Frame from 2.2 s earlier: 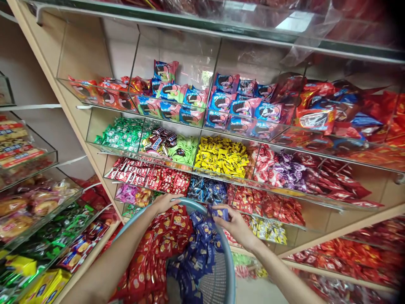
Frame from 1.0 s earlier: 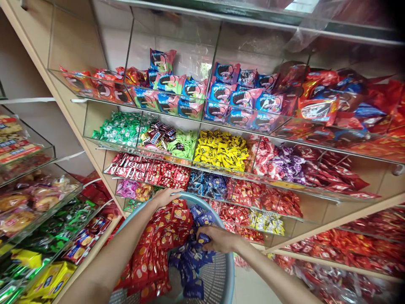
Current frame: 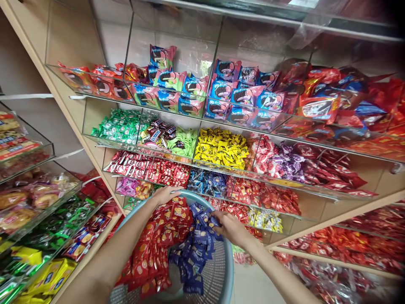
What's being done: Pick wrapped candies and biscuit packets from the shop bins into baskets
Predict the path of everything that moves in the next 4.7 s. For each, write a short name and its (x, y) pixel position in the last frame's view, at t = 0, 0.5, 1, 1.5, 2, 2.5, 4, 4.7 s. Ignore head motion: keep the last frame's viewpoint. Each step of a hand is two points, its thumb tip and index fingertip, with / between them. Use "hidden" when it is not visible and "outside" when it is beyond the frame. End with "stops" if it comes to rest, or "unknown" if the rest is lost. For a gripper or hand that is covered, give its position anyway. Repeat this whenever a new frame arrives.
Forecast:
right hand: (215, 228)/(212, 216) (215, 225)/(212, 219) (174, 269)/(173, 259) (173, 267)/(169, 257) (195, 224)/(191, 224) (177, 293)/(177, 294) (183, 242)/(181, 239) (222, 185)/(218, 181)

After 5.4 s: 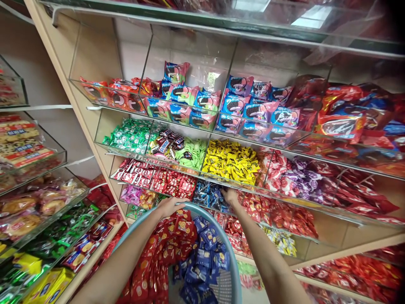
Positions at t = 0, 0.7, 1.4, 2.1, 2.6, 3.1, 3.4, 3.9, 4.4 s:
light blue plastic basket: (177, 265) (177, 264) (177, 264) (177, 265) (174, 274) stops
handful of dark blue snack packets: hidden hidden (220, 192) (222, 202) (224, 211) (209, 278) (209, 274) hidden hidden

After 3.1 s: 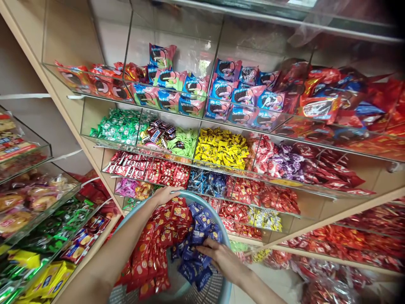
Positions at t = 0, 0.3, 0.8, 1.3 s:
right hand: (214, 258)/(194, 248) (209, 253)/(197, 246) (212, 247)/(205, 236) (209, 249)/(204, 232)

